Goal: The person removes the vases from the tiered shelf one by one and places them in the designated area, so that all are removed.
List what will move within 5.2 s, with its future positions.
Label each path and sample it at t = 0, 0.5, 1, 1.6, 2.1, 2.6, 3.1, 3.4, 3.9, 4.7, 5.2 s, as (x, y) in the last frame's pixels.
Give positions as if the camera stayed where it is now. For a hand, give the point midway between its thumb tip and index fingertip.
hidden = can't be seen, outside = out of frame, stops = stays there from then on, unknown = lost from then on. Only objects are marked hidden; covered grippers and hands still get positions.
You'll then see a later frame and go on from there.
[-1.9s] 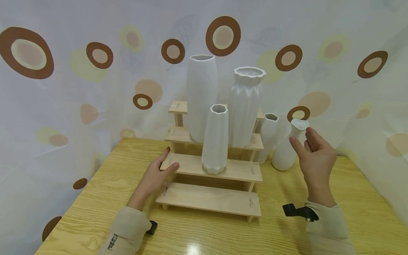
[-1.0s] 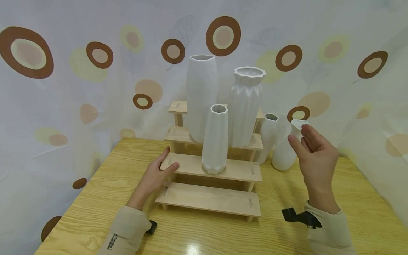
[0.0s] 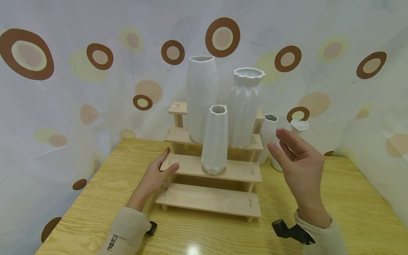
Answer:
right hand: (276, 139) (266, 144) (252, 151) (238, 153) (234, 154) (230, 155) (225, 157) stops

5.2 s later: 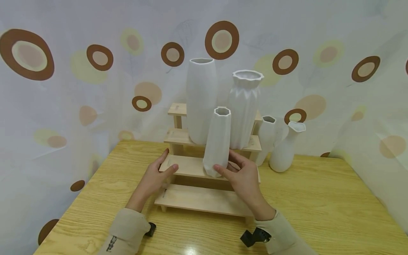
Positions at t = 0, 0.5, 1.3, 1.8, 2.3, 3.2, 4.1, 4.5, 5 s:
slim white faceted vase: (217, 142) (220, 142) (229, 139) (238, 135) (256, 129) (278, 124) (285, 126) (282, 130) (284, 134)
right hand: (223, 157) (224, 157) (234, 157) (241, 155) (254, 149) (273, 145) (279, 145) (279, 147) (282, 151)

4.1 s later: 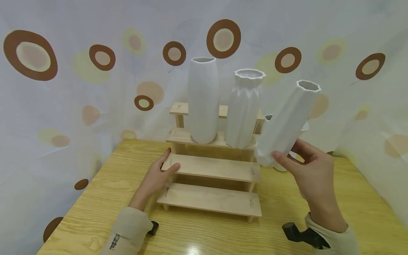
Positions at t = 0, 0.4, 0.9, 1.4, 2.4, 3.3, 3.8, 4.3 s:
slim white faceted vase: (288, 125) (284, 129) (286, 133) (284, 137) (282, 142) (277, 146) (275, 148) (274, 151)
right hand: (281, 145) (281, 147) (284, 150) (283, 153) (282, 155) (278, 159) (276, 161) (274, 162)

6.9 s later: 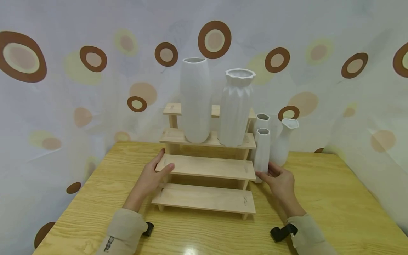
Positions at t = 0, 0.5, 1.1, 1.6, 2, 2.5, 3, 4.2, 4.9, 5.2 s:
right hand: (263, 164) (263, 164) (262, 164) (265, 162) (267, 160) (271, 156) (272, 153) (274, 151) stops

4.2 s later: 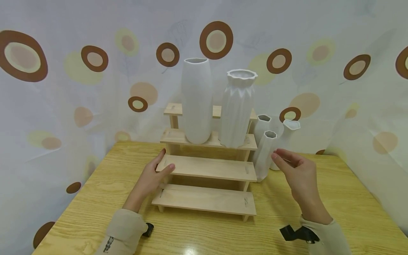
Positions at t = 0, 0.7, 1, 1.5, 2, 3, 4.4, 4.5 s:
right hand: (275, 152) (275, 150) (273, 150) (268, 149) (264, 145) (258, 137) (249, 133) (249, 132)

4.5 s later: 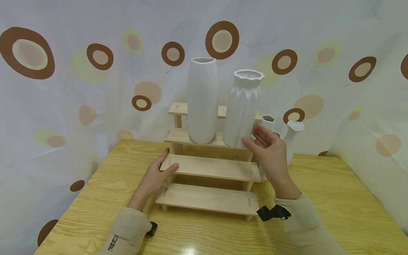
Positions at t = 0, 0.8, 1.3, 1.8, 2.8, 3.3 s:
right hand: (253, 133) (247, 129) (245, 127) (242, 126) (246, 127) (249, 130)

